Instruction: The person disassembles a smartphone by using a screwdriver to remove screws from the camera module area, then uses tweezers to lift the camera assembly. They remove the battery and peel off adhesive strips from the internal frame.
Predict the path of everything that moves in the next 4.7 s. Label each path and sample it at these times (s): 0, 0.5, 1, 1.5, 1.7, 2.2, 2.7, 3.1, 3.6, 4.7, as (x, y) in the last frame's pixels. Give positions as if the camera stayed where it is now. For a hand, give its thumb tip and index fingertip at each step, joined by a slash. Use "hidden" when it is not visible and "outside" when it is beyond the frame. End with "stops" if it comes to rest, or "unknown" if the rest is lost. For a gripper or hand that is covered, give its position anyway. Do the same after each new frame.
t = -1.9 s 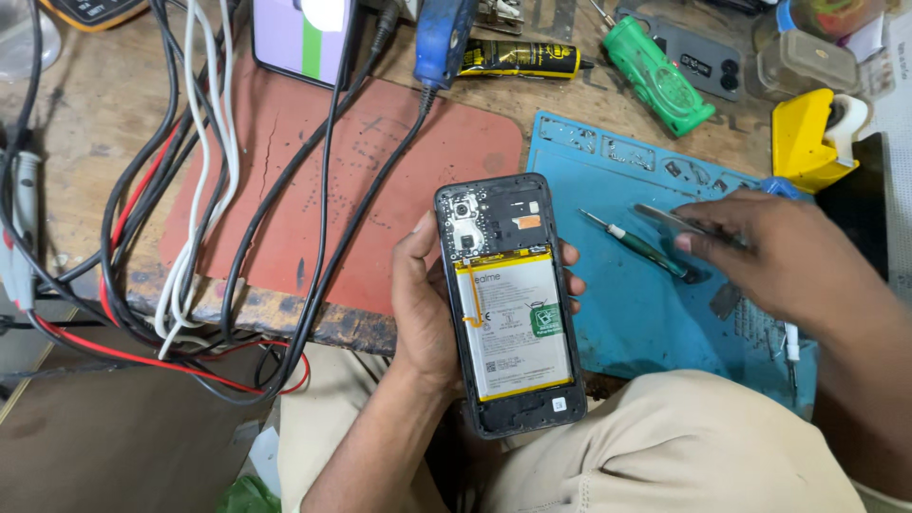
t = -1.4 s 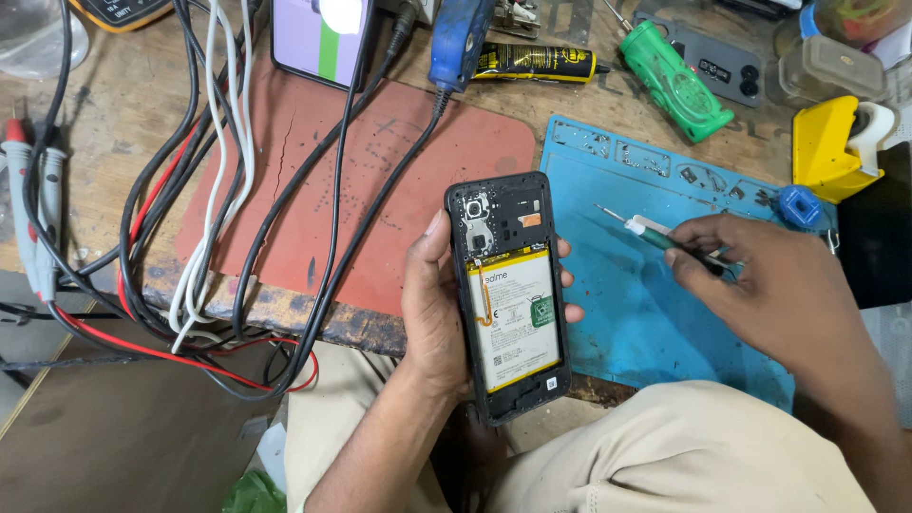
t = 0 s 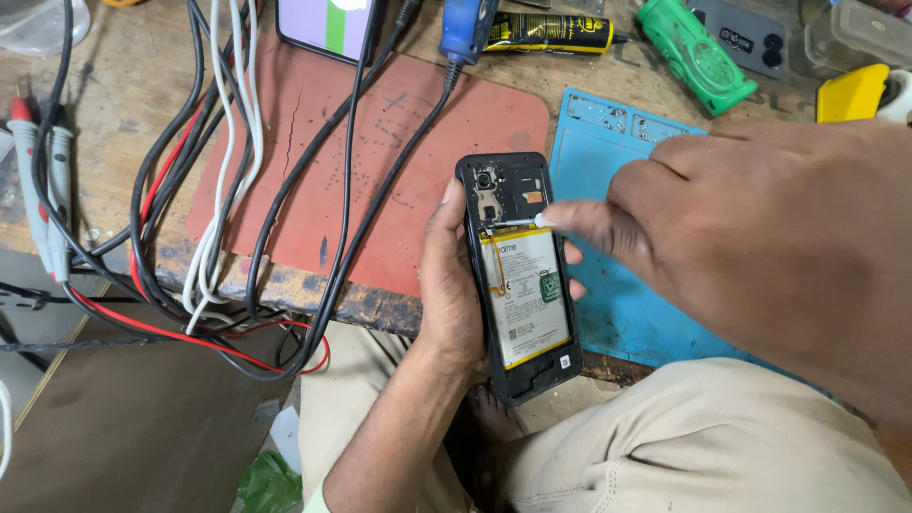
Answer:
black opened smartphone: (519, 278) (523, 280) (524, 282) (525, 281) (525, 281) (521, 282) (520, 283) (521, 284) (522, 285) (477, 249)
yellow-edged phone battery: (524, 296) (529, 298) (530, 299) (531, 297) (531, 299) (527, 300) (524, 299) (525, 301) (527, 300) (492, 240)
black phone housing frame: (517, 269) (521, 272) (523, 273) (524, 272) (524, 273) (520, 274) (519, 275) (519, 275) (521, 276) (477, 237)
green precision screwdriver: (539, 221) (557, 211) (566, 206) (568, 206) (543, 216) (651, 135) (713, 60) (744, 23) hidden (629, 206)
left hand: (446, 186)/(541, 195) (449, 188)/(549, 197) (445, 187)/(549, 200) (449, 187)/(552, 195) (447, 185)/(552, 194) (439, 187)/(546, 186) (439, 190)/(544, 192) (439, 192)/(544, 193) (441, 191)/(545, 194) (416, 216)/(413, 147)
right hand: (593, 256)/(634, 215) (603, 234)/(617, 178) (604, 233)/(616, 186) (591, 236)/(595, 180) (586, 241)/(576, 202) (658, 161)/(653, 131) (775, 25)/(775, 12) (754, 28)/(755, 9) (742, 30)/(752, 15) (516, 316)/(502, 249)

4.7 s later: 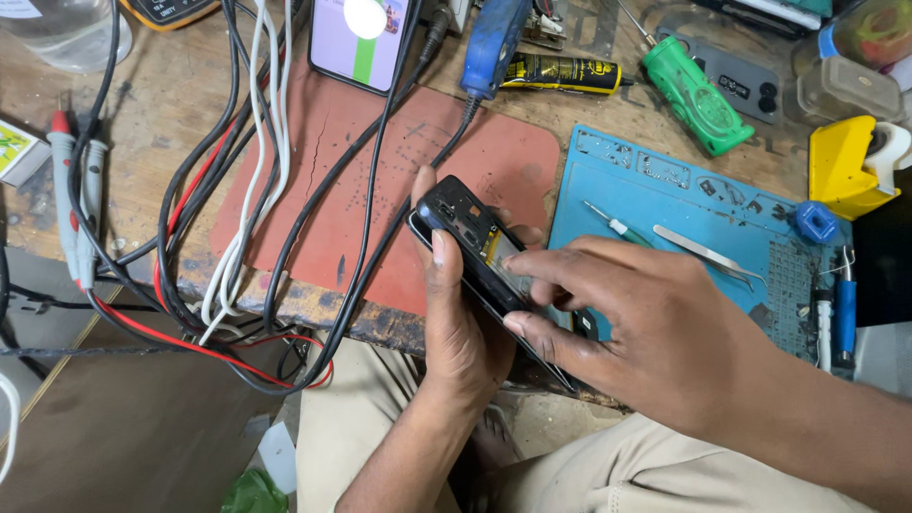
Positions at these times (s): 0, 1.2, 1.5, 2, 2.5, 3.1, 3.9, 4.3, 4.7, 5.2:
black opened smartphone: (489, 271) (511, 293) (492, 284) (493, 288) (491, 300) (502, 299) (507, 297) (487, 282) (492, 287) (487, 281)
yellow-edged phone battery: (503, 264) (532, 307) (516, 295) (510, 305) (507, 317) (518, 320) (522, 320) (508, 304) stops
black phone housing frame: (489, 259) (532, 222) (514, 207) (706, 73) hidden hidden hidden hidden hidden hidden
left hand: (433, 238)/(429, 172) (475, 238)/(470, 175) (432, 233)/(435, 171) (408, 231)/(452, 166) (402, 239)/(449, 172) (425, 234)/(491, 176) (435, 236)/(487, 178) (421, 245)/(478, 190) (431, 249)/(464, 182) (422, 251)/(448, 181)
right hand: (524, 337)/(513, 272) (539, 290)/(545, 248) (560, 284)/(535, 211) (851, 72)/(842, 73) outside (641, 195)/(627, 161) (592, 251)/(606, 192) (542, 308)/(543, 265) (545, 312)/(550, 279) (552, 290)/(547, 260)

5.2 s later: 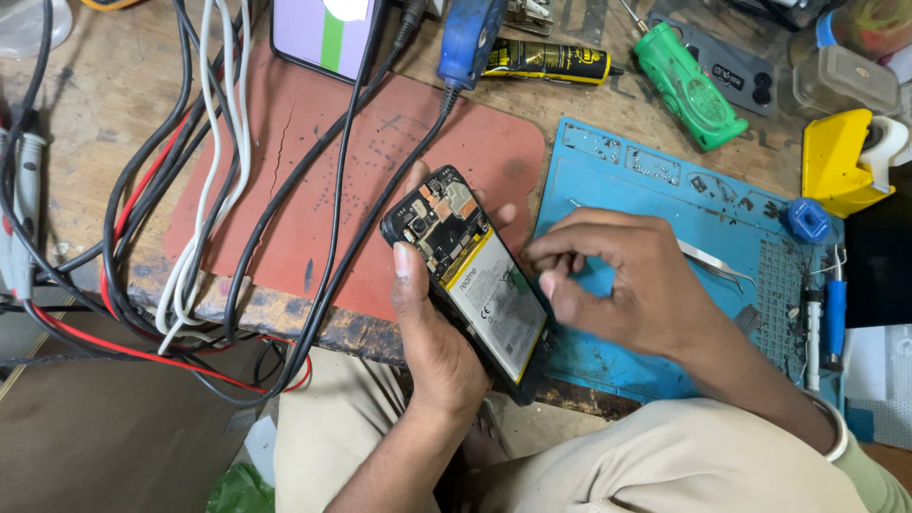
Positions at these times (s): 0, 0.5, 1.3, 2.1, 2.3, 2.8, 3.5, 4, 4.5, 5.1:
black opened smartphone: (467, 284) (465, 286) (474, 287) (456, 288) (461, 288) (469, 255) (504, 287) (500, 282) (522, 280) (523, 293)
yellow-edged phone battery: (493, 305) (497, 308) (504, 307) (489, 301) (494, 301) (505, 245) (510, 272) (509, 267) (521, 249) (525, 259)
left hand: (396, 253)/(427, 176) (469, 273)/(402, 177) (468, 290)/(414, 178) (467, 300)/(365, 191) (462, 305)/(378, 185) (388, 349)/(411, 210) (461, 229)/(466, 151) (503, 255)/(459, 161) (538, 258)/(466, 167) (534, 270)/(484, 162)
right hand: (537, 291)/(531, 260) (535, 300)/(530, 268) (551, 269)/(557, 262) (536, 299)/(534, 274) (537, 294)/(550, 267) (589, 230)/(598, 144) (537, 357)/(545, 305) (536, 375)/(547, 325) (521, 393)/(537, 284) (547, 314)/(525, 293)

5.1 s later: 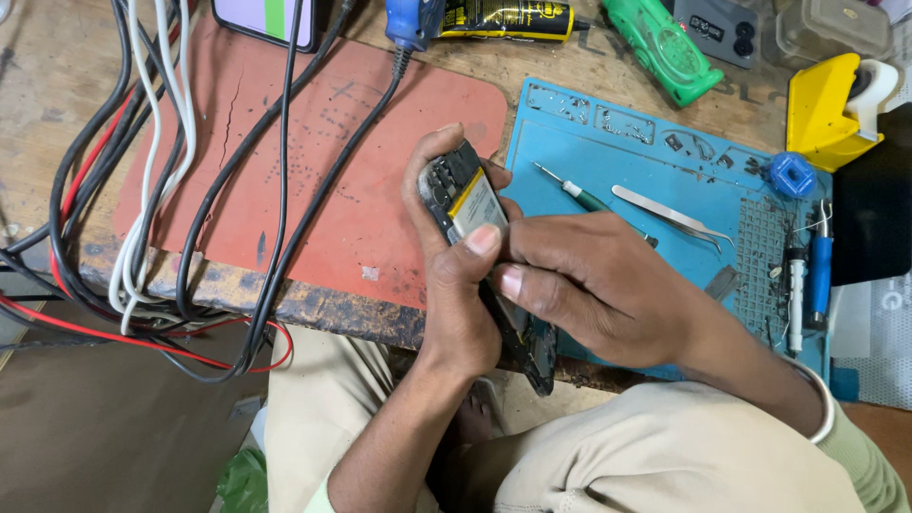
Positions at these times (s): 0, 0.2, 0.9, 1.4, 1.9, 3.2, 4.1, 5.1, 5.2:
black opened smartphone: (484, 261) (484, 265) (480, 295) (479, 296) (476, 296) (479, 301) (465, 302) (449, 296) (446, 298)
yellow-edged phone battery: (484, 225) (483, 237) (494, 275) (493, 276) (491, 279) (495, 287) (558, 248) (521, 217) (523, 223)
left hand: (491, 235)/(444, 129) (482, 239)/(448, 140) (492, 261)/(471, 159) (486, 263)/(472, 150) (479, 266)/(468, 154) (473, 281)/(473, 159) (414, 267)/(443, 153) (372, 268)/(367, 142) (357, 265)/(373, 138)
right hand: (505, 280)/(487, 262) (505, 268)/(489, 271) (529, 293)/(543, 320) (530, 295)/(546, 322) (530, 299)/(552, 326) (545, 305)/(560, 324) (637, 252)/(632, 283) (553, 203)/(547, 198) (546, 199)/(544, 211)

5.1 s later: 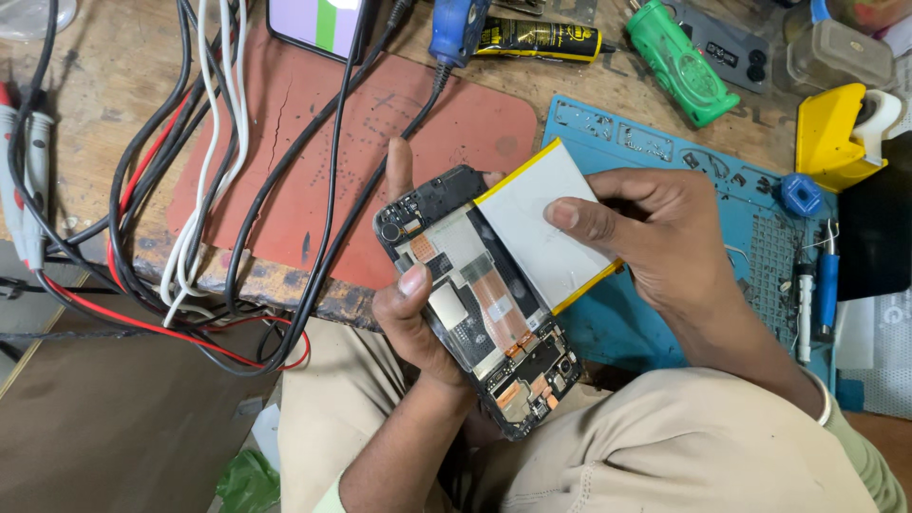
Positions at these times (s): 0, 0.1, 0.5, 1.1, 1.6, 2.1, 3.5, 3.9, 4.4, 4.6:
black opened smartphone: (479, 299) (475, 301) (493, 259) (512, 321) (469, 286) (485, 193) (441, 204) (471, 216) (502, 230) (517, 241)
yellow-edged phone battery: (549, 227) (550, 232) (559, 228) (621, 298) (507, 159) (477, 141) stops
small dark scraper blade: (738, 294) (738, 294) (738, 294) (738, 294) (738, 294) (738, 294) (738, 294) (743, 290) (774, 269) (692, 224)
left hand: (413, 270)/(402, 150) (399, 267)/(408, 147) (430, 213)/(478, 196) (499, 247)/(529, 241) (406, 249)/(437, 215) (432, 265)/(435, 197) (466, 273)/(435, 172) (482, 291)/(475, 188) (512, 251)/(495, 194) (525, 233)/(516, 210)
right hand: (576, 213)/(568, 208) (569, 209)/(564, 221) (591, 200)/(542, 201) (640, 261)/(605, 258) (530, 235)/(499, 191) (600, 170)/(607, 95) (735, 319)/(779, 291) (716, 309)/(743, 286) (749, 293)/(751, 286) (673, 288)/(662, 257)

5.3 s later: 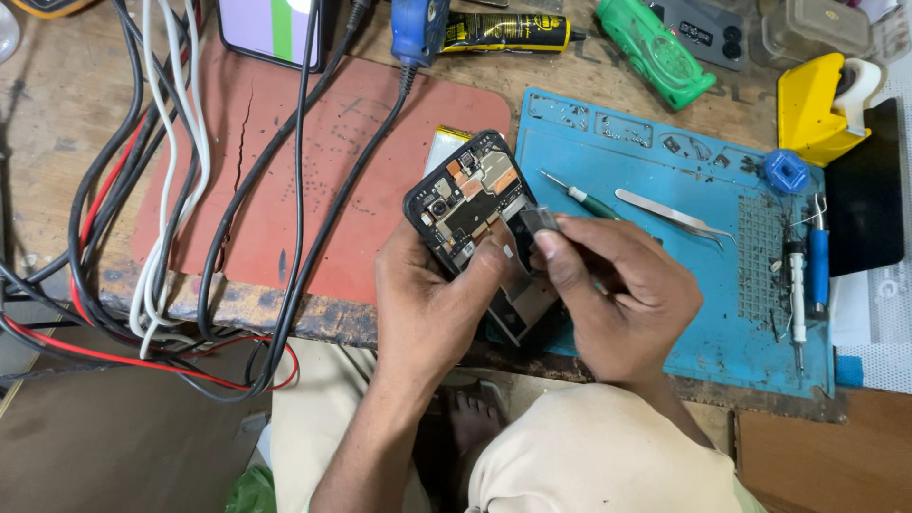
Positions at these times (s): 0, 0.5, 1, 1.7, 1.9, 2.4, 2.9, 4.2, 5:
black opened smartphone: (489, 238) (489, 233) (478, 232) (477, 234) (477, 233) (476, 233) (480, 228) (494, 219) (494, 214)
small dark scraper blade: (539, 222) (524, 215) (519, 220) (522, 233) (531, 241) (535, 252) (540, 267) (501, 233) (519, 271)
left hand: (495, 243)/(493, 227) (501, 226)/(496, 221) (489, 228)/(496, 234) (489, 231)/(494, 232) (490, 229)/(494, 231) (490, 231)/(495, 231) (493, 226)/(502, 236) (472, 234)/(490, 212) (478, 230)/(486, 201)
right hand: (547, 246)/(561, 224) (527, 246)/(545, 213) (517, 253)/(535, 215) (520, 264)/(540, 225) (525, 266)/(542, 230) (529, 279)/(550, 247) (538, 289)/(549, 263) (503, 267)/(522, 226) (514, 297)/(530, 266)

